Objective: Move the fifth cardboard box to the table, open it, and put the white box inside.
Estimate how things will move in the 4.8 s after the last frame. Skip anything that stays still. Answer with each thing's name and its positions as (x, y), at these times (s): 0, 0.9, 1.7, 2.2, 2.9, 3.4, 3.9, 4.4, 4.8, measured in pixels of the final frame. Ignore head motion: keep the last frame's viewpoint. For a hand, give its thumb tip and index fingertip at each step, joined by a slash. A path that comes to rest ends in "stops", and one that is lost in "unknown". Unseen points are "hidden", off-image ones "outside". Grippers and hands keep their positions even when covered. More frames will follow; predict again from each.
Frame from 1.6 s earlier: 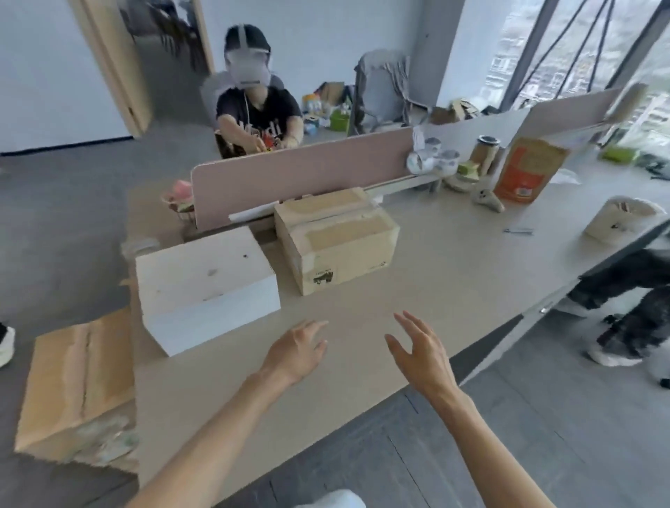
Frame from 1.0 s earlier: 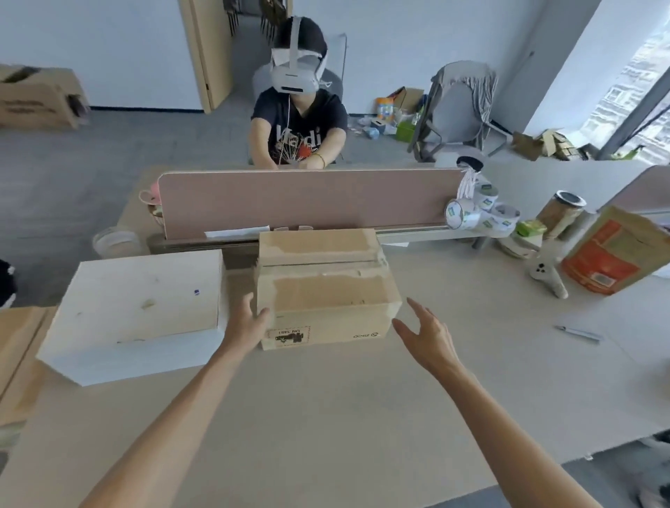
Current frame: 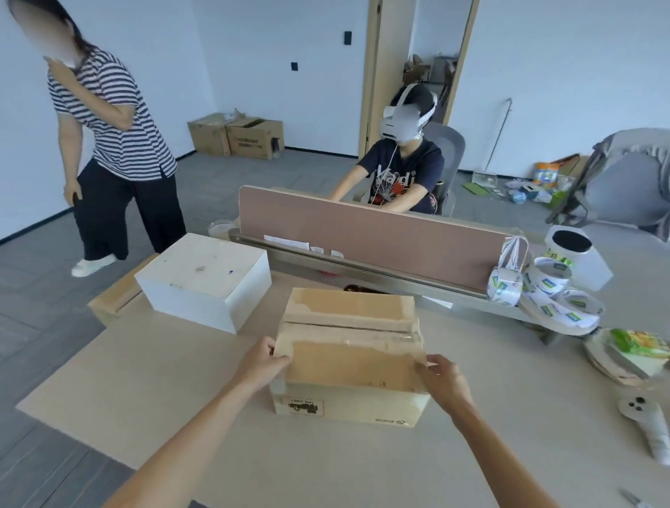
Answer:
brown cardboard box: (351, 354) (384, 404) (381, 419) (387, 426) (386, 411) (385, 398) (379, 389) (375, 386) (387, 386)
left hand: (290, 359)/(281, 354) (310, 427)/(311, 432) (342, 426)/(338, 422) (339, 354)/(343, 330) (373, 358)/(354, 309) (360, 328)/(370, 296) (304, 363)/(308, 345) (295, 392)/(305, 360) (288, 409)/(290, 386)
right hand: (417, 363)/(421, 361) (458, 473)/(456, 483) (430, 471)/(435, 435) (414, 374)/(427, 349) (388, 364)/(430, 330) (438, 344)/(460, 299) (489, 423)/(488, 385) (457, 443)/(469, 407) (410, 438)/(408, 407)

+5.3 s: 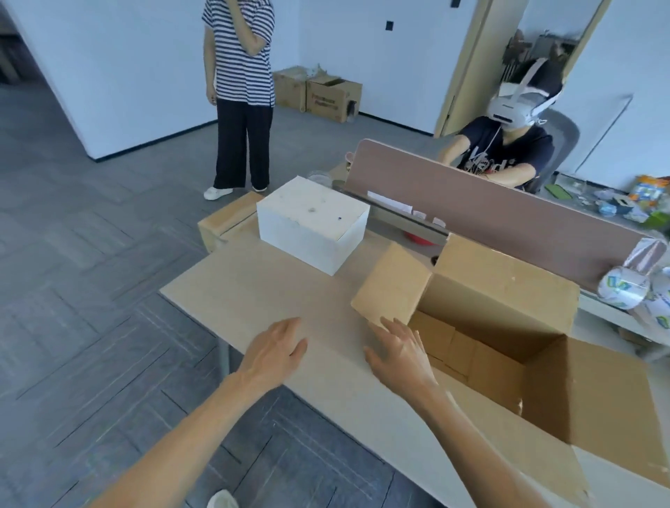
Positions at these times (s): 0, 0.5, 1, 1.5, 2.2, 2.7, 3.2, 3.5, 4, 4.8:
white box: (312, 222) (312, 222) (312, 222) (313, 214) (294, 160) (268, 123) (405, 200) (525, 268) (535, 322) (516, 339)
left hand: (304, 336)/(299, 316) (255, 265)/(255, 252) (253, 229)/(251, 219) (267, 217)/(275, 199) (244, 175)/(244, 142) (207, 155)/(187, 102) (325, 229)/(330, 176) (425, 278)/(429, 222) (446, 331)/(439, 293) (399, 318)/(413, 297)
right hand: (370, 344)/(370, 317) (302, 282)/(320, 267) (312, 251)/(337, 250) (316, 245)/(331, 235) (315, 196)/(325, 184) (314, 169)/(322, 153) (456, 279)/(475, 261) (581, 354)/(606, 337) (584, 391)/(597, 373) (600, 402)/(601, 394)

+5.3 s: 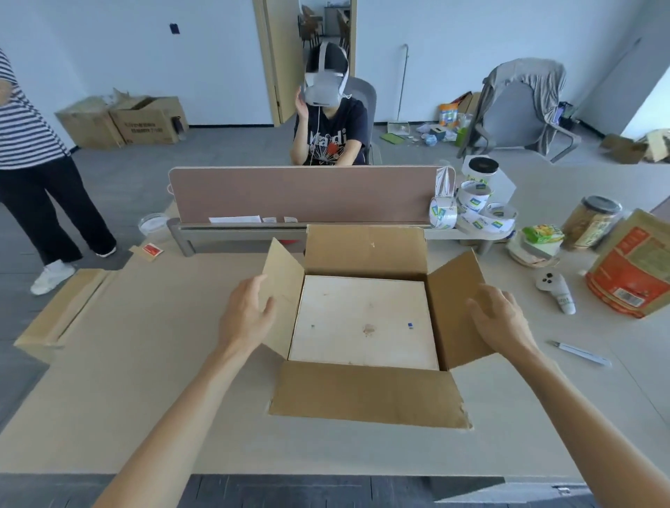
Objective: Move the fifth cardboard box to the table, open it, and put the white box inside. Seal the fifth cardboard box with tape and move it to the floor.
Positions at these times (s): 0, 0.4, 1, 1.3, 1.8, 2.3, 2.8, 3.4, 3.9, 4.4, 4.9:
brown cardboard box: (364, 327) (367, 323) (364, 318) (367, 318) (367, 317) (366, 326) (365, 331) (369, 323) (381, 312) (388, 306) (388, 306)
left hand: (268, 297)/(263, 275) (349, 378)/(351, 356) (341, 349)/(330, 350) (326, 299)/(331, 288) (313, 259)/(299, 249) (297, 257)/(313, 273) (328, 310)/(328, 290) (332, 304)/(335, 286) (385, 279)/(387, 264) (441, 206)/(434, 205) (441, 166)/(440, 173)
right hand: (471, 300)/(478, 285) (400, 393)/(392, 359) (396, 357)/(394, 345) (417, 305)/(411, 302) (414, 264)/(428, 256) (438, 256)/(423, 274) (394, 317)/(399, 299) (403, 309)/(404, 291) (425, 279)/(421, 278) (452, 207)/(461, 200) (453, 186)/(452, 198)

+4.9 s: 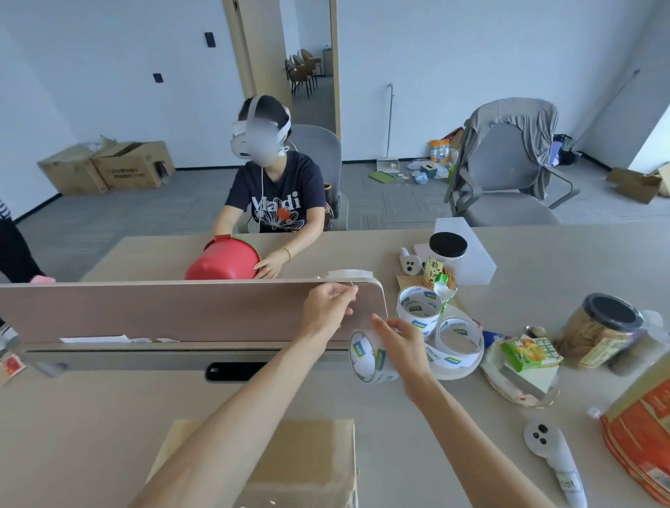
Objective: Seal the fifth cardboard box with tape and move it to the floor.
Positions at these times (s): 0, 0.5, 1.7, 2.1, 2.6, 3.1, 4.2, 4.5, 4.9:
roll of clear packing tape: (372, 356) (395, 330) outside outside (193, 507) (198, 507) (217, 498) outside outside
left hand: (353, 285)/(354, 293) (383, 255)/(380, 256) outside outside outside outside outside outside outside/(162, 501)
right hand: (374, 315)/(375, 331) (401, 291)/(401, 304) (122, 499)/(141, 485) (154, 478)/(172, 492) (144, 483)/(162, 485) (149, 482)/(166, 482) (149, 484)/(162, 486) stops

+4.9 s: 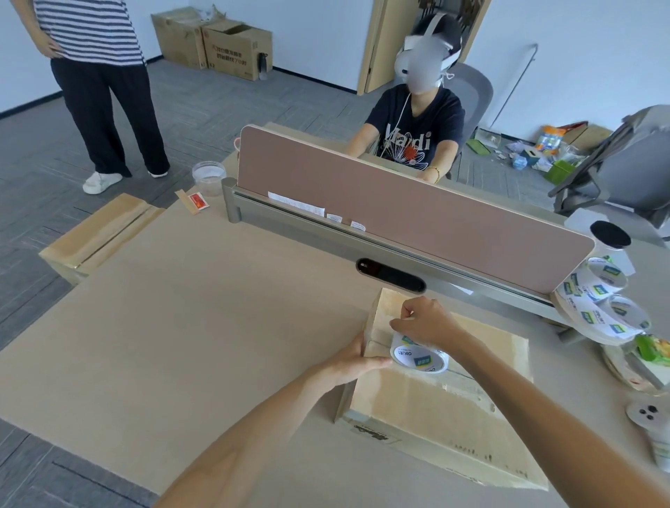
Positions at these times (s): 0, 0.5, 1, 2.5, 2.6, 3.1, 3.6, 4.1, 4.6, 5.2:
roll of clear packing tape: (420, 352) (421, 350) (426, 350) (458, 363) (459, 362) (522, 391) (530, 391) (592, 419) (577, 419) (571, 424)
left hand: (393, 363)/(386, 337) (394, 356)/(384, 327) (398, 354)/(389, 312) (420, 362)/(407, 314) (420, 363)/(407, 313) (414, 361)/(407, 314) (434, 370)/(410, 312) stops
right hand: (397, 322)/(410, 328) (402, 311)/(418, 327) (412, 317)/(429, 331) (439, 337)/(477, 353) (438, 338)/(474, 351) (479, 351)/(515, 365) (520, 361)/(551, 381) (565, 385)/(579, 400) (557, 392)/(566, 403) (554, 398)/(562, 409)

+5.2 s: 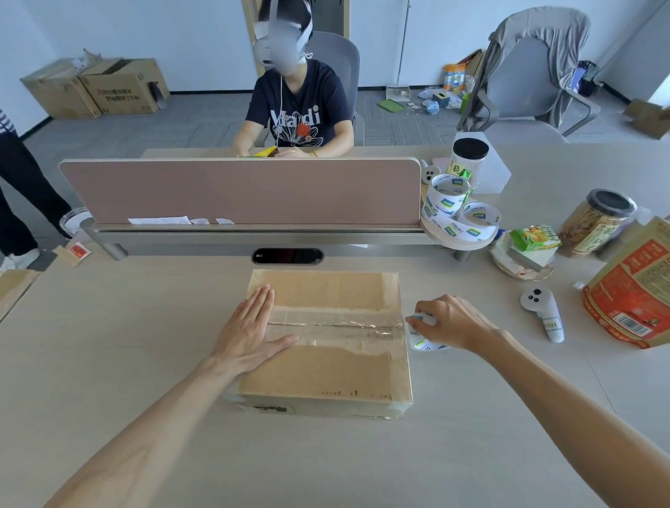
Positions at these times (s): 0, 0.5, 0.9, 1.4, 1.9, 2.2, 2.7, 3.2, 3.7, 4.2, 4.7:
brown cardboard box: (325, 342) (325, 342) (321, 342) (298, 346) (269, 350) (279, 356) (304, 353) (310, 355) (315, 359) (321, 362) (321, 362)
roll of clear packing tape: (427, 333) (418, 336) (419, 338) (402, 362) (377, 385) (391, 389) (403, 386) (399, 390) (409, 396) (409, 396) (425, 392)
utility knife: (569, 397) (569, 397) (569, 397) (569, 397) (569, 397) (569, 397) (569, 397) (569, 397) (569, 397) (569, 397) (503, 390)
left hand: (296, 334)/(268, 287) (283, 321)/(276, 288) (326, 314)/(335, 289) (378, 338)/(367, 305) (355, 352)/(345, 311) (359, 356)/(347, 313) (359, 360)/(345, 314) (358, 359)/(345, 314) (360, 362)/(346, 314) (466, 381)/(460, 360) (428, 376)/(431, 368)
right hand: (412, 316)/(424, 323) (411, 322)/(423, 328) (407, 321)/(418, 331) (401, 349)/(403, 356) (388, 363)/(383, 366) (389, 365)/(388, 375) (383, 365)/(384, 375) (374, 368)/(373, 373) (417, 370)/(412, 362) (531, 381)/(520, 369) (519, 405)/(512, 394)

